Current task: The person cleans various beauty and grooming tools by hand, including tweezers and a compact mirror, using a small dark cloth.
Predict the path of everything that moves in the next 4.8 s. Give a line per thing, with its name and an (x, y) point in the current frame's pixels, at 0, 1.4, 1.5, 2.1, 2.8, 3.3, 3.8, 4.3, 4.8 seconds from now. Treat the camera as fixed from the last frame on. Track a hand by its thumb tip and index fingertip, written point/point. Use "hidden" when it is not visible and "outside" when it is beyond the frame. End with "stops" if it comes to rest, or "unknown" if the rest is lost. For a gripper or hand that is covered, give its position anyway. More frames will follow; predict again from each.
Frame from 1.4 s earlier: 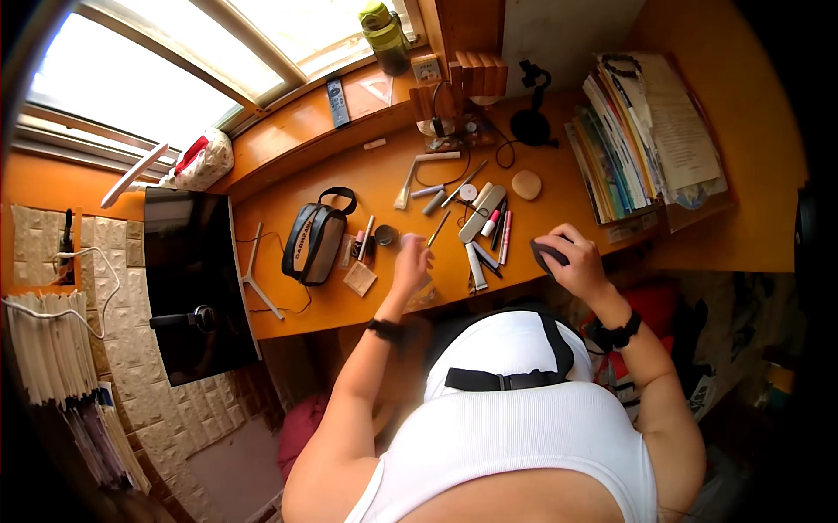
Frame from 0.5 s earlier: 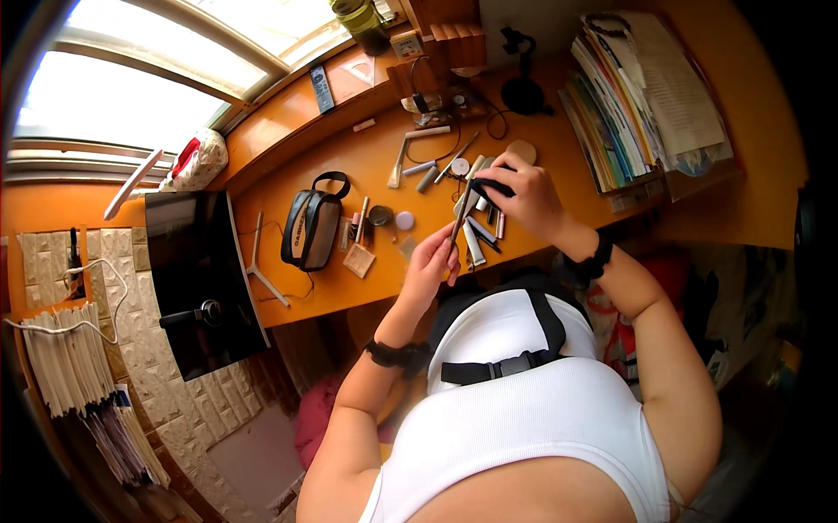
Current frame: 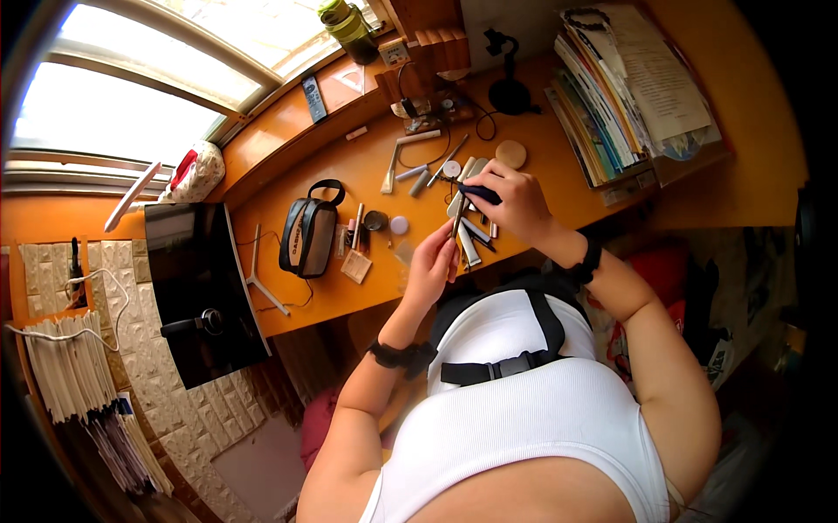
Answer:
dark navy cloth: (482, 194) (484, 235) (482, 234) (475, 247) (465, 260) (516, 219) (520, 225) (526, 218) (490, 185)
slim bronze makeup pencil: (458, 217) (461, 241) (461, 241) (459, 245) (453, 251) (382, 240) (355, 234) stops
left hand: (453, 241)/(459, 220) (449, 258)/(454, 240) (451, 260)/(456, 244) (463, 253)/(467, 256) (454, 255)/(460, 257) (384, 258)/(389, 260) (361, 248)/(356, 250) (350, 251)/(342, 246) (316, 297)/(312, 292)
right hand: (469, 202)/(468, 192) (479, 235)/(465, 216) (479, 234)/(466, 215) (469, 239)/(471, 227) (465, 243)/(467, 235) (515, 206)/(520, 199) (522, 216)/(527, 210) (525, 215)/(528, 205) (491, 184)/(478, 159)

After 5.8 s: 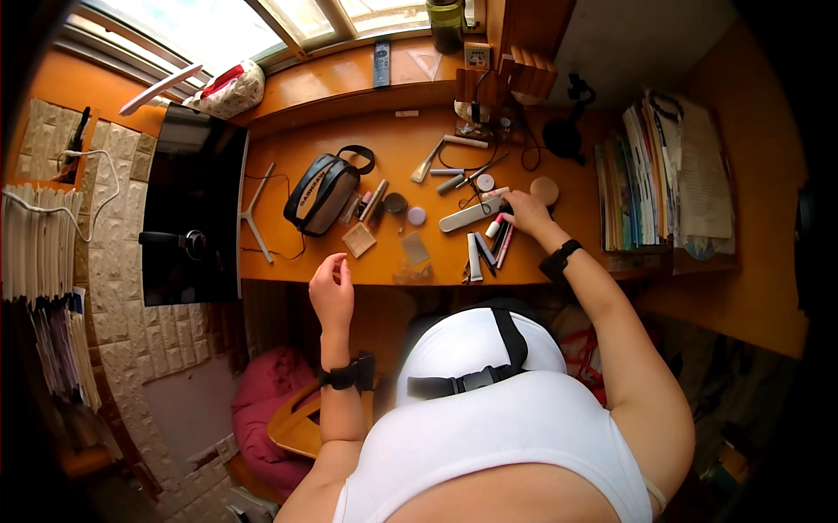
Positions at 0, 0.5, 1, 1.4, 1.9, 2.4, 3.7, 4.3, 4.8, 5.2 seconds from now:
dark navy cloth: (507, 208) (533, 221) (565, 238) stops
long silver tin case: (471, 214) (475, 214) (470, 209) (461, 218) (456, 240) (464, 250) (479, 241) (471, 242) (470, 267) (470, 265)
curved-tip metal tweezers: hidden hidden hidden hidden hidden hidden hidden (463, 234) (464, 256) (466, 251)
left hand: (343, 262)/(342, 256) (356, 277)/(355, 272) (369, 274)/(368, 267) (410, 281)/(405, 269) (450, 243)/(453, 235) (465, 252)/(468, 244) (473, 266)/(479, 265) (456, 250)/(473, 251) (452, 268)/(467, 258) (449, 265)/(469, 258)
right hand: (504, 215)/(505, 200) (531, 217)/(537, 207) (472, 212)/(464, 206) (465, 226)/(457, 209) (468, 258)/(461, 233) (482, 261)/(474, 244) (480, 258)/(476, 253) (488, 254)/(479, 248) (482, 248)/(476, 238) (487, 243)/(481, 239)

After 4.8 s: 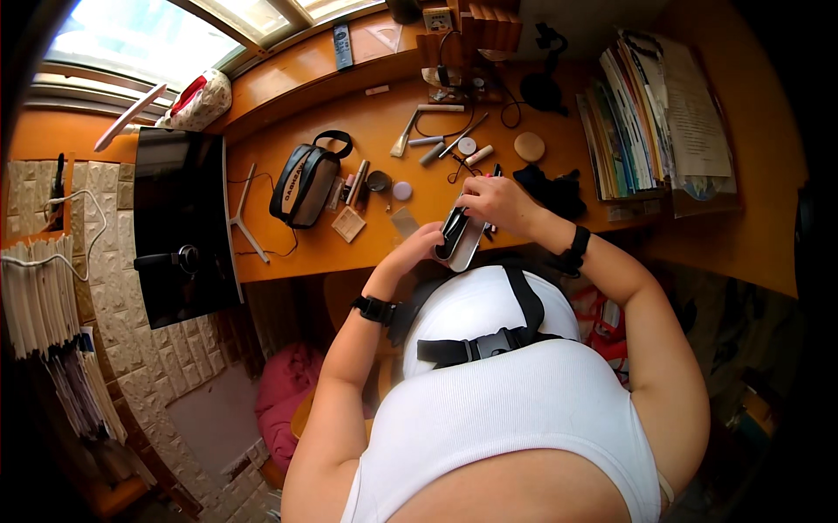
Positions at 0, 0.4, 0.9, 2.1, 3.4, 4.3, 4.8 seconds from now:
dark navy cloth: (553, 191) (553, 191) (553, 191) (553, 191) (527, 226) (513, 276) (509, 293)
long silver tin case: (461, 235) (461, 233) (439, 199) (426, 188) stops
curved-tip metal tweezers: (454, 225) (456, 219) (503, 186) hidden (371, 253) (455, 276) (469, 265)
left hand: (443, 238)/(458, 226) (441, 236)/(460, 226) (430, 217)/(431, 222) (412, 220)/(423, 223) (377, 254)/(378, 238) (486, 299)/(454, 280) (491, 290)/(463, 284)
right hand: (471, 213)/(463, 204) (476, 208)/(469, 205) (513, 189)/(511, 183) (512, 208)/(505, 185) (529, 245)/(537, 224) (525, 290)/(532, 271) (500, 301)/(506, 281)

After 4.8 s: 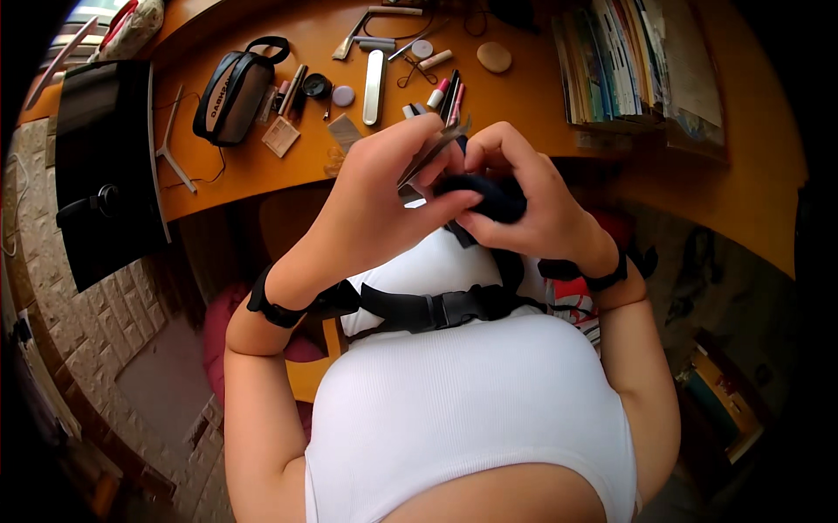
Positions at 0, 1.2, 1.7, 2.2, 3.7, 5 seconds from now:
dark navy cloth: (484, 196) (474, 125) (462, 120) (500, 112) (461, 119) (484, 137)
curved-tip metal tweezers: (429, 156) (391, 163) (384, 154) (383, 148) (412, 157) (441, 184)
left hand: (458, 192)/(422, 179) (395, 125)/(370, 189) (388, 119)/(365, 178) (380, 117)/(364, 182) (415, 160)/(414, 209) (444, 198)/(425, 235)
right hand: (471, 207)/(478, 180) (454, 126)/(459, 102) (445, 131)/(448, 105) (484, 98)/(491, 75) (463, 162)/(456, 130) (501, 175)/(496, 157)

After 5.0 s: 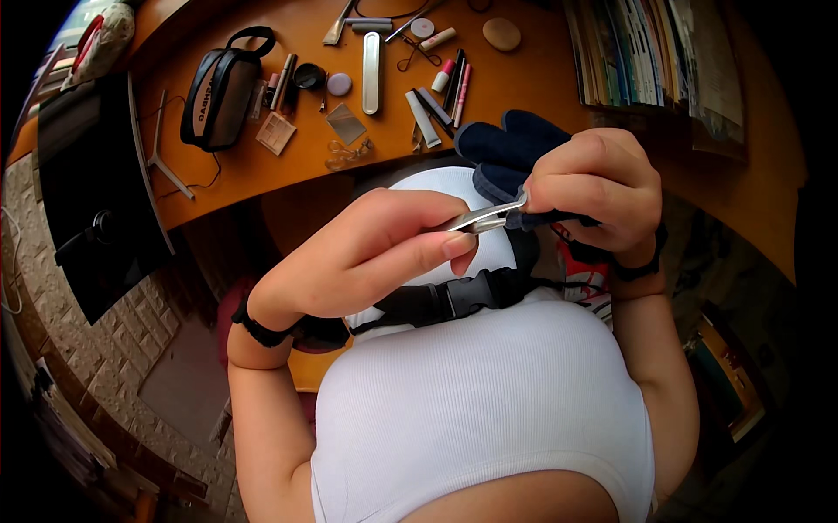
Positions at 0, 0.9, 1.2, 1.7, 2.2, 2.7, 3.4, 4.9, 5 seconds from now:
dark navy cloth: (513, 160) (572, 160) (557, 177) (542, 161) (523, 156) (518, 142) (509, 155) (521, 159) (520, 161)
curved-tip metal tweezers: (467, 221) (451, 236) (458, 234) (461, 231) (451, 213) (457, 221) (453, 242) (425, 216) (424, 215)
left hand: (473, 245)/(450, 275) (450, 267)/(437, 284) (447, 258)/(454, 263) (451, 255)/(457, 264) (437, 237)/(447, 235) (441, 250)/(451, 250) (443, 271)/(458, 263) (405, 246)/(422, 243) (406, 244)/(424, 240)
right hand: (533, 207)/(530, 192) (595, 177)/(604, 154) (562, 227)/(575, 194) (538, 238)/(538, 235) (528, 220)/(510, 204) (515, 216)/(504, 206) (510, 233)/(506, 230) (533, 234)/(510, 201) (531, 232)/(508, 200)

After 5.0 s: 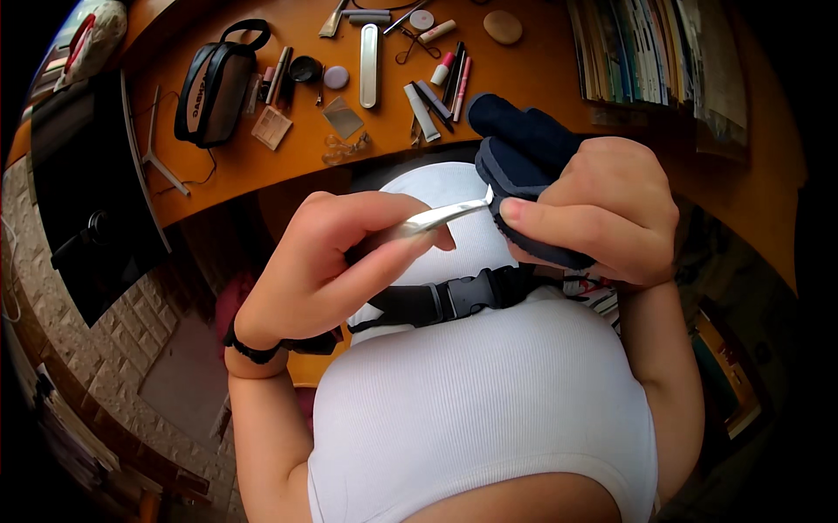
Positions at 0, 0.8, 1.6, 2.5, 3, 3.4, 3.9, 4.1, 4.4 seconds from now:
dark navy cloth: (526, 167) (513, 178) (529, 179) (534, 189) (539, 191) (539, 194) (562, 196) (571, 186) (554, 177)
curved-tip metal tweezers: (426, 221) (438, 198) (443, 192) (452, 205) (459, 198) (469, 203) (473, 205) stops
left hand: (407, 251)/(425, 246) (430, 226)/(443, 214) (437, 220)/(449, 207) (446, 226)/(461, 207) (449, 225)/(458, 202) (459, 228)/(466, 206) (475, 224)/(485, 226) (473, 234)/(489, 237) (472, 235)/(488, 231)
right hand: (535, 241)/(514, 210) (490, 222)/(501, 193) (507, 214)/(518, 190) (505, 218)/(523, 194) (510, 218)/(526, 195) (509, 223)/(525, 201) (550, 204)/(564, 190) (559, 194)/(569, 178) (547, 203)/(551, 181)

